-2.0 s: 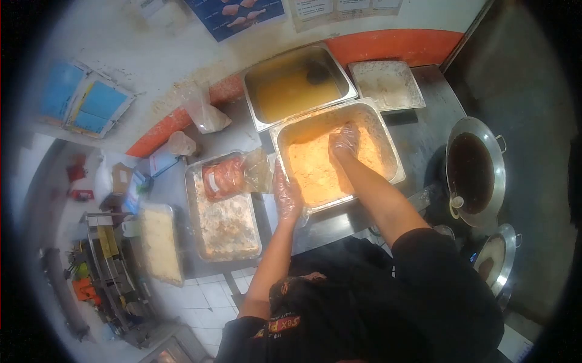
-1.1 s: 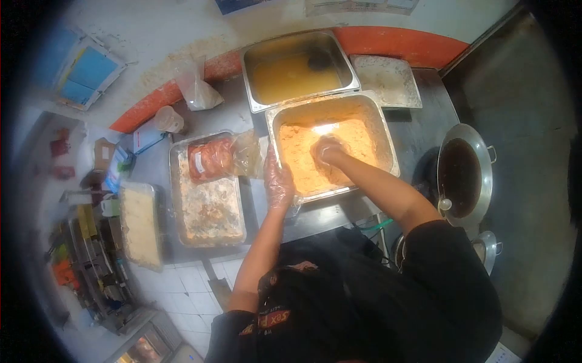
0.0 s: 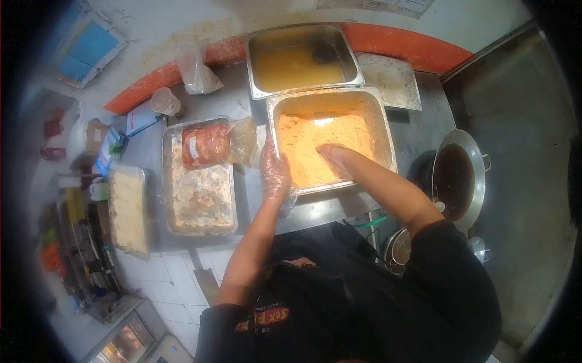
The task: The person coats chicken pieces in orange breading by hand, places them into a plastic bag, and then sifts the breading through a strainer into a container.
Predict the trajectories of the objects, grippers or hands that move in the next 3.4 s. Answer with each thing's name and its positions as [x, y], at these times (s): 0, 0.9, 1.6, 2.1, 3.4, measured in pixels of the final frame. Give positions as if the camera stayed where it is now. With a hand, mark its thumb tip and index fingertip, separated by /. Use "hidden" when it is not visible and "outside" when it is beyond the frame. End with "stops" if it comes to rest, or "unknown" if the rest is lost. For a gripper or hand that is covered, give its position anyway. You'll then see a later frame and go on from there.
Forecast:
right hand: [324, 155]/[318, 154] [312, 150]/[302, 147] [304, 136]/[316, 128] [313, 118]/[325, 111] [353, 135]/[351, 126]

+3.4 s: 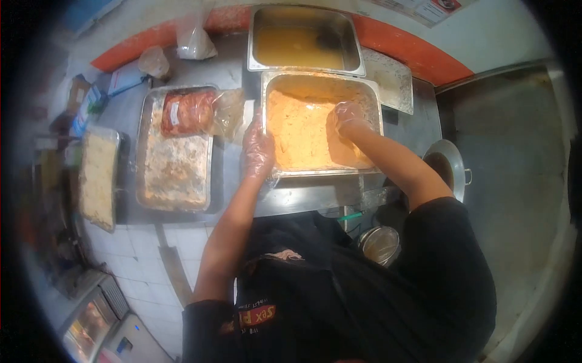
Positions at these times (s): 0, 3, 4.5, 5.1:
deep steel pan of orange breading: [320, 125] [321, 120] [171, 329] [138, 297]
round mesh strainer with red handle: hidden hidden [155, 208] [127, 230]
left hand: [267, 133]/[260, 108] [271, 136]/[268, 134] [181, 353]/[185, 352] [137, 323]/[141, 321]
right hand: [344, 126]/[342, 116] [342, 130]/[339, 120] [194, 233]/[196, 228] [165, 213]/[174, 209]

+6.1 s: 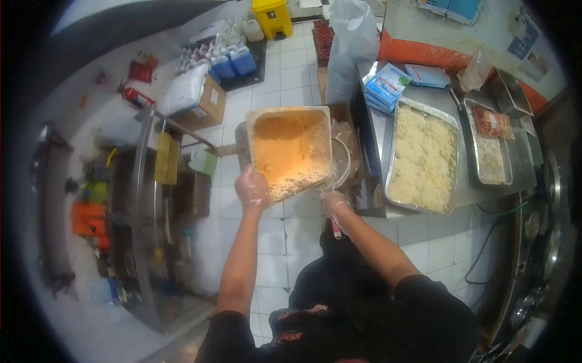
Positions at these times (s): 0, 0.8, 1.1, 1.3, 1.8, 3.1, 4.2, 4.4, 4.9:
deep steel pan of orange breading: [288, 152] [314, 118] [318, 117] [322, 117] [331, 119] [320, 112] [315, 106] [316, 105] [319, 111]
round mesh strainer with red handle: [333, 167] [327, 146] [328, 143] [328, 143] [332, 143] stops
left hand: [258, 177]/[257, 175] [291, 138]/[291, 137] [294, 131]/[295, 130] [299, 129]/[301, 128] [306, 127]/[306, 129] [294, 125]/[296, 122] [289, 125]/[288, 124] stops
right hand: [322, 196]/[323, 202] [315, 163]/[316, 169] [314, 158]/[313, 161] [313, 158]/[312, 160] [323, 156]/[322, 159] [329, 157]/[327, 158] [329, 160]/[329, 162] [329, 157]/[328, 158] [325, 163]/[323, 165]

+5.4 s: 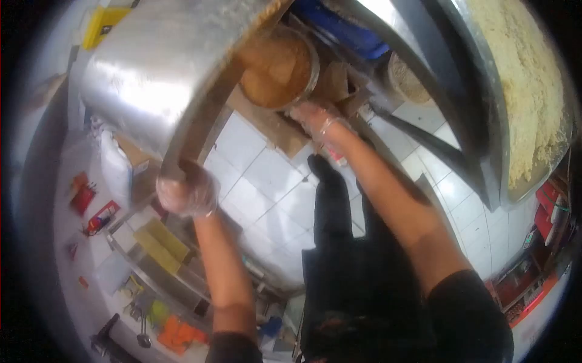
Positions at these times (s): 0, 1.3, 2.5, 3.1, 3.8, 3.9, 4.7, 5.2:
deep steel pan of orange breading: [175, 74] [152, 169] [185, 339] [233, 218] [288, 224] [280, 233] [373, 71] [373, 71]
round mesh strainer with red handle: [277, 69] [274, 75] outside outside [298, 331] [289, 337] [371, 109] [368, 52]
left hand: [167, 168]/[166, 169] [169, 220]/[162, 214] [160, 320]/[154, 299] [140, 227]/[138, 204] [249, 244]/[245, 236] [257, 258]/[251, 250] [392, 172]/[399, 158] [343, 158]/[337, 147]
right hand: [295, 114]/[294, 114] [305, 121]/[308, 125] outside outside [311, 317]/[323, 309] [308, 320]/[317, 311] [414, 171]/[421, 164] [429, 144]/[435, 139]

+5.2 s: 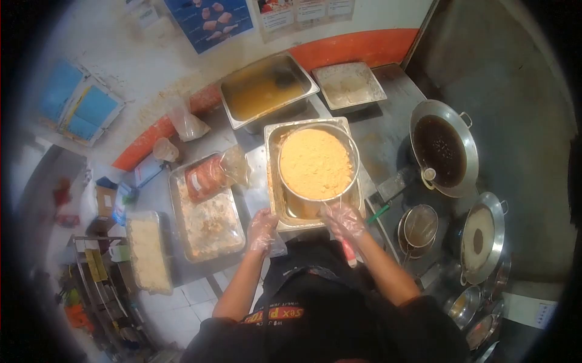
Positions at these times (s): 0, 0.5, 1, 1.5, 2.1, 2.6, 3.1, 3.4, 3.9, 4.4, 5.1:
round mesh strainer with red handle: [318, 164] [325, 166] [323, 174] [321, 174] [322, 181] [323, 173] [322, 171] [328, 177] [323, 177] [320, 174] [321, 173]
left hand: [277, 215]/[276, 211] [285, 216]/[283, 214] [282, 223]/[281, 217] [274, 212]/[276, 206] [282, 217]/[281, 211] [281, 219]/[282, 212] [273, 224]/[273, 215] [272, 224]/[271, 215] [263, 226]/[262, 217] [259, 228]/[259, 217] [256, 228]/[256, 218]
right hand: [326, 210]/[330, 213] [335, 211]/[333, 212] [327, 214]/[331, 220] [329, 219]/[333, 226] [331, 225]/[334, 230] [330, 215]/[333, 222] [330, 210]/[332, 219] [331, 212]/[335, 220] [329, 220]/[332, 228] [324, 211]/[327, 219] [325, 211]/[330, 223]

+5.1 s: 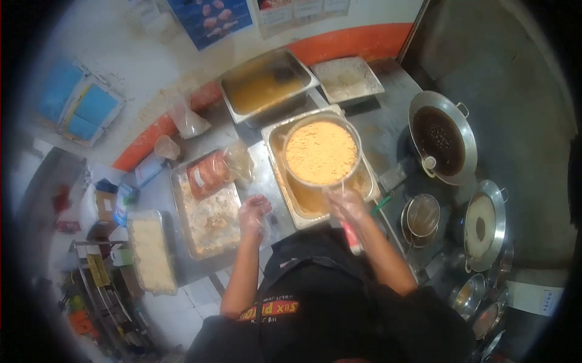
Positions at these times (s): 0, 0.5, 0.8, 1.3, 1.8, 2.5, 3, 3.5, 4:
round mesh strainer with red handle: [322, 151] [331, 158] [332, 158] [327, 158] [329, 155] [325, 155] [323, 154] [321, 159] [324, 165]
left hand: [260, 209]/[259, 198] [247, 200]/[246, 192] [247, 199]/[247, 196] [241, 199]/[248, 196] [241, 203]/[250, 199] [240, 206]/[249, 203] [240, 204]/[249, 200] [239, 209]/[250, 205] [234, 210]/[243, 205]
right hand: [327, 192]/[332, 204] [336, 196]/[342, 209] [337, 198]/[343, 209] [331, 195]/[334, 202] [337, 198]/[342, 208] [332, 194]/[337, 203] [332, 191]/[333, 201] [336, 201]/[337, 208] [332, 195]/[332, 203]

